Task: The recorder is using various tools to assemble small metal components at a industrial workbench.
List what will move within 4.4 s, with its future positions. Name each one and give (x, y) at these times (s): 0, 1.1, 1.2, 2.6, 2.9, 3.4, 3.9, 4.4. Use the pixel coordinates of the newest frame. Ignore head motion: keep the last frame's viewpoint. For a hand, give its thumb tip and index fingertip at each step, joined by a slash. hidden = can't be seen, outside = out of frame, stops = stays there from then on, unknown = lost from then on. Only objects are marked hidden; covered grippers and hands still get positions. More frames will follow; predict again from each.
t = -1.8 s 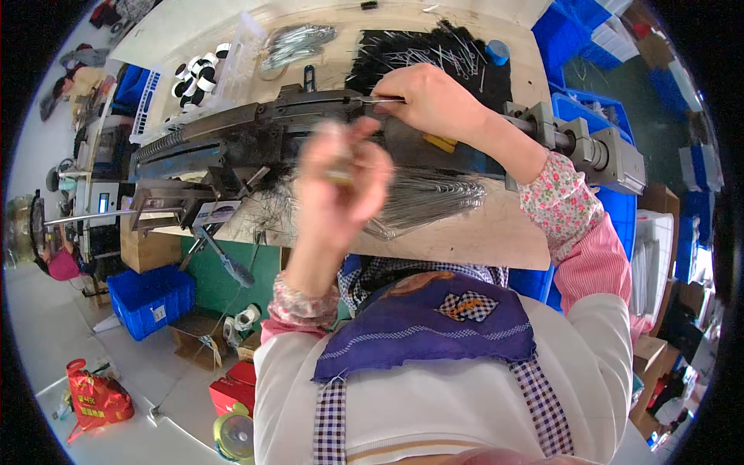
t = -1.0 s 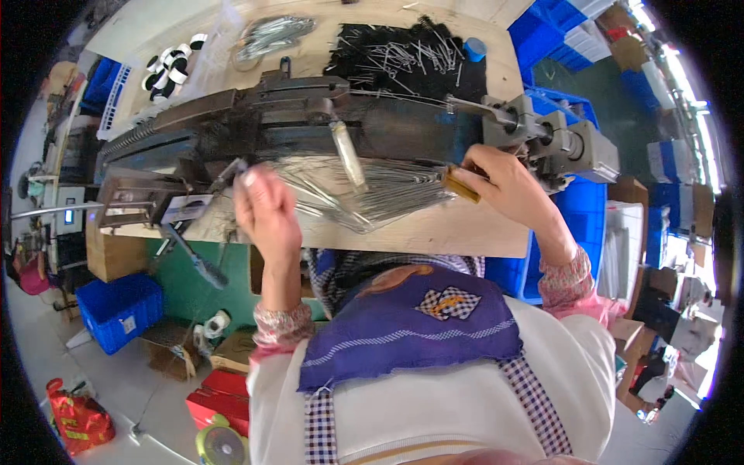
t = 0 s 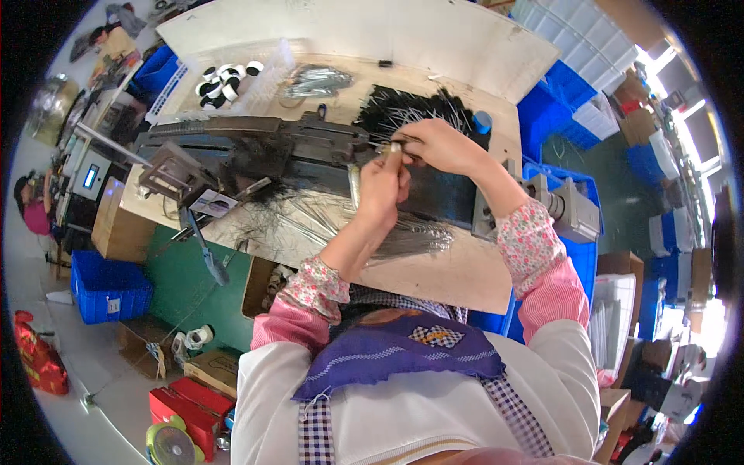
yellow bristle holder: (389, 148) (387, 144) (388, 144) (414, 178) stops
flat metal comb: hidden (391, 141) (392, 142) hidden (508, 220) (466, 189) (422, 161) (407, 154)
blue-handled cutter lever: (216, 269) (216, 269) (216, 269) (216, 269) (190, 250) (212, 265) stops
looped wire brush stem: (408, 152) (408, 152) (408, 152) (408, 152) (408, 152) (408, 152) (408, 140) (421, 104)
looped wire brush stem: hidden hidden hidden hidden (448, 203) (430, 207) (394, 164) (429, 181)
left hand: (398, 146)/(407, 162) (346, 143)/(398, 145) (346, 141)/(399, 145) (404, 194)/(413, 183) (203, 255)/(174, 232) (350, 252)/(314, 195) (389, 200)/(397, 207) (410, 201)/(412, 200)
right hand: (406, 149)/(400, 146) (415, 147)/(410, 141) (416, 148)/(412, 142) (435, 243)/(435, 234) (489, 215)/(494, 202) (454, 202)/(454, 195) (439, 162)/(433, 151) (437, 111)/(436, 105)

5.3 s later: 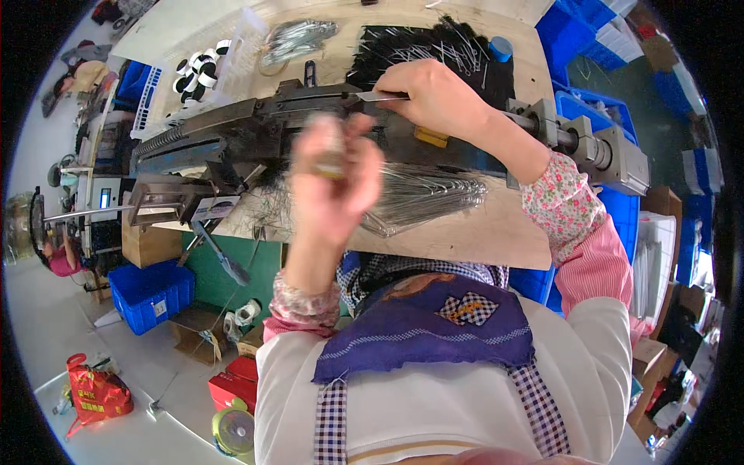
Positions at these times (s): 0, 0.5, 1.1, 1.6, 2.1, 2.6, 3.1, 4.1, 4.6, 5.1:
yellow bristle holder: (431, 136) (427, 131) (520, 157) (397, 95) (387, 101) (385, 104) (398, 116) (420, 138) (412, 156) (412, 156)
flat metal comb: (379, 96) (420, 121) (543, 148) (493, 125) (438, 107) (386, 95) (370, 106) (421, 166) (437, 187) (566, 190)
silver clamp lever: (330, 153) (363, 160) stops
blue-handled cutter lever: (234, 270) (234, 270) (234, 270) (234, 270) (234, 270) (234, 270) (234, 270) (234, 270) (198, 283) (235, 269)
looped wire brush stem: (370, 96) (386, 105) stops
left hand: (333, 120)/(378, 134) (242, 175)/(260, 176) (452, 115)/(457, 139) (399, 103)/(413, 115) (336, 99)/(404, 89) (337, 114)/(397, 95) (333, 103)/(394, 98) (402, 148)/(416, 141) (205, 276)/(175, 281) (439, 244)/(372, 140)
right hand: (383, 103)/(381, 90) (438, 124)/(435, 113) (527, 135)/(530, 125) (414, 94)/(402, 86) (436, 72)/(426, 45) (410, 95)/(400, 88) (401, 108)/(388, 97) (449, 203)/(440, 193) (438, 192)/(446, 181) (526, 174)/(529, 159)

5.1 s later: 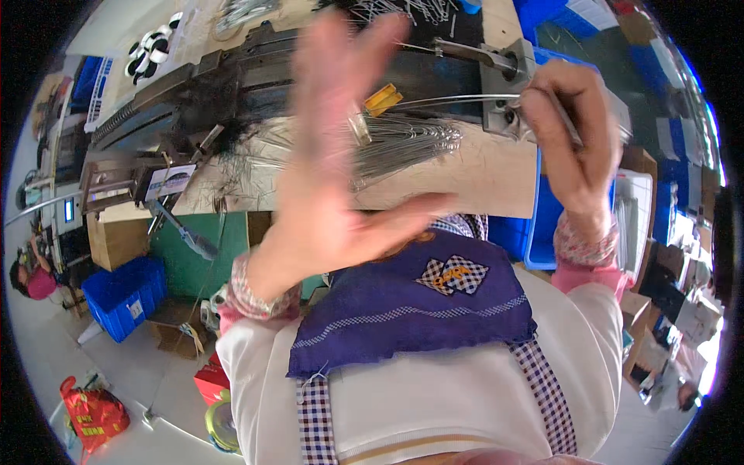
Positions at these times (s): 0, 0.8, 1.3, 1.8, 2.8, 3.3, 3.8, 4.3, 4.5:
yellow bristle holder: (382, 99) (382, 99) (382, 99) (382, 99) (433, 126) (456, 140) (462, 29) (378, 35) (374, 36)
flat metal comb: (566, 120) (397, 67) (373, 49) (349, 33) hidden hidden hidden (391, 1) (380, 7)
silver clamp lever: (359, 126) (242, 85) (338, 96) stops
looped wire brush stem: (412, 48) (383, 35) hidden hidden hidden hidden hidden hidden hidden
looped wire brush stem: (459, 99) (428, 67) (414, 54) (334, 33) (376, 36) (397, 40) stops
left hand: (436, 170)/(358, 28) (193, 101)/(203, 95) (421, 66)/(417, 74) (320, 104)/(333, 107) (208, 147)/(214, 143) (402, 58)/(407, 79) (360, 40)/(375, 56) (367, 46)/(391, 64) (347, 34)/(404, 33)
right hand: (521, 103)/(524, 87) (428, 68)/(412, 53) (433, 52)/(437, 38) (349, 42)/(351, 29) (387, 111)/(390, 98) (452, 137)/(465, 121) (474, 25)/(471, 11) (383, 21)/(371, 19) (376, 26)/(368, 21)

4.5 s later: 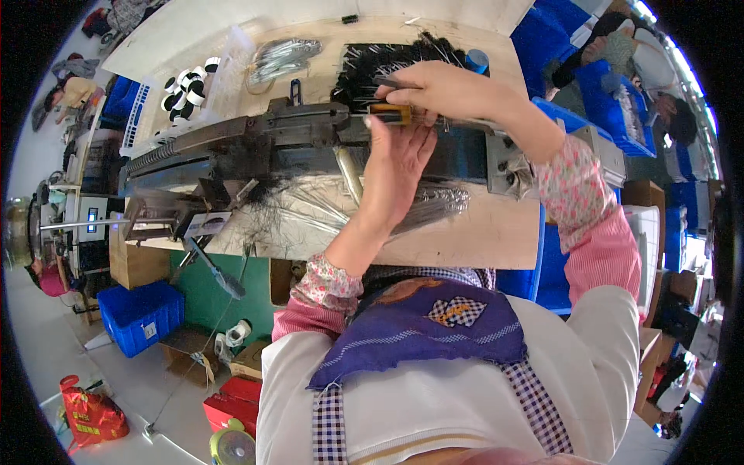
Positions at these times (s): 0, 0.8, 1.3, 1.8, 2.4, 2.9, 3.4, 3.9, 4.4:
yellow bristle holder: (391, 113) (372, 115) (373, 113) (372, 120) (394, 171) stops
flat metal comb: (395, 81) (378, 111) (388, 82) (411, 147) (426, 200) (577, 174) (453, 111) (416, 146) (441, 118)
silver clamp lever: (349, 173) (349, 173) (349, 173) (349, 173) (349, 173) (349, 173) (349, 173) (278, 166) (272, 175)
blue-handled cutter lever: (229, 284) (229, 284) (229, 284) (229, 284) (229, 284) (210, 285) (221, 289) stops
looped wire brush stem: hidden hidden hidden hidden hidden (486, 166) (463, 147) (440, 129) (416, 113)
left hand: (368, 113)/(417, 107) (325, 117)/(386, 108) (317, 123)/(374, 123) (335, 107)/(375, 112) (323, 245)/(299, 209) (226, 267)/(190, 265) (336, 191)/(346, 195) (230, 189)/(243, 189) (426, 134)/(427, 132)
right hand: (392, 101)/(385, 93) (409, 114)/(396, 104) (411, 101)/(405, 78) (403, 129)/(399, 113) (436, 207)/(434, 195) (544, 162)/(546, 158) (461, 115)/(451, 100) (436, 145)/(429, 138) (444, 130)/(447, 116)

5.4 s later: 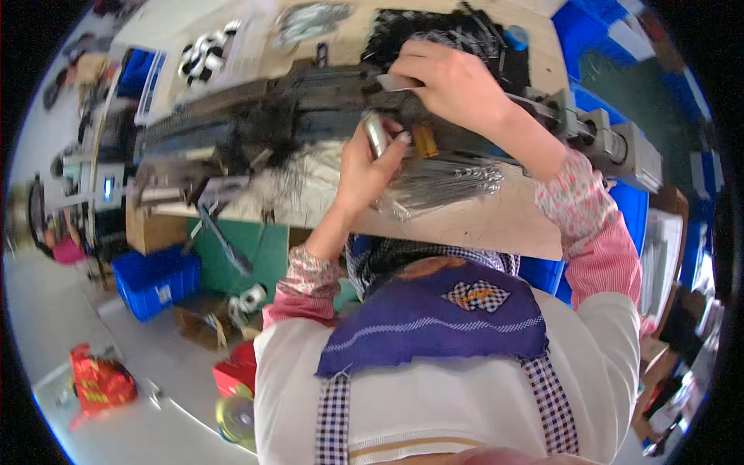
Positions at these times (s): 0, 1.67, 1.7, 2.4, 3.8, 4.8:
yellow bristle holder: (424, 141) (435, 81) (435, 81) (414, 81) (430, 94) (478, 119)
flat metal comb: (396, 83) (448, 48) (445, 50) (421, 75) (467, 105) (524, 177)
blue-handled cutter lever: (237, 258) (237, 258) (237, 258) (237, 258) (237, 258) (222, 237)
left hand: (403, 135)/(396, 139) (418, 80)/(454, 90) (414, 79)/(459, 84) (365, 91)/(426, 80) (394, 86)/(421, 88) (250, 222)/(214, 217)
right hand: (404, 91)/(405, 78) (443, 71)/(432, 68) (440, 71)/(429, 69) (443, 79)/(431, 70) (481, 152)/(475, 128) (515, 180)/(521, 166)

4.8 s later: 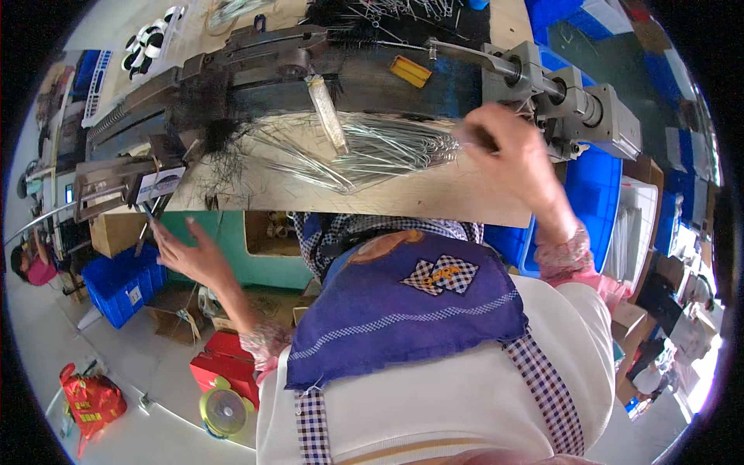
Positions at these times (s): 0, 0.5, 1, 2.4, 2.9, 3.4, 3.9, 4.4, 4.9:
yellow bristle holder: (409, 71) (409, 71) (409, 71) (409, 71) (418, 104) (424, 132) (532, 106) outside (363, 36)
flat metal comb: (477, 137) (513, 43) (383, 68) (328, 45) (385, 73) (441, 110) (558, 81) (463, 25) (373, 0)
silver clamp lever: (327, 114) (327, 114) (222, 99) (309, 105) stops
blue-handled cutter lever: (164, 238) (178, 259) stops
looped wire brush stem: (389, 43) (389, 43) (372, 45) hidden hidden hidden hidden hidden hidden
looped wire brush stem: hidden (322, 162) hidden (310, 46) (375, 40) stops
left hand: (190, 217)/(154, 219) (283, 144)/(302, 148) (170, 122)/(176, 112) (341, 99)/(337, 95) (185, 175)/(198, 176) (195, 161)/(217, 157) (381, 68)/(399, 91) (378, 39)/(393, 58) (344, 42)/(371, 58)
right hand: (467, 141)/(473, 125) (491, 39)/(497, 29) (411, 68)/(405, 57) (334, 47)/(332, 38) (415, 71)/(422, 58) (422, 112)/(435, 106) (526, 74)/(522, 69) outside (370, 28)/(357, 21)

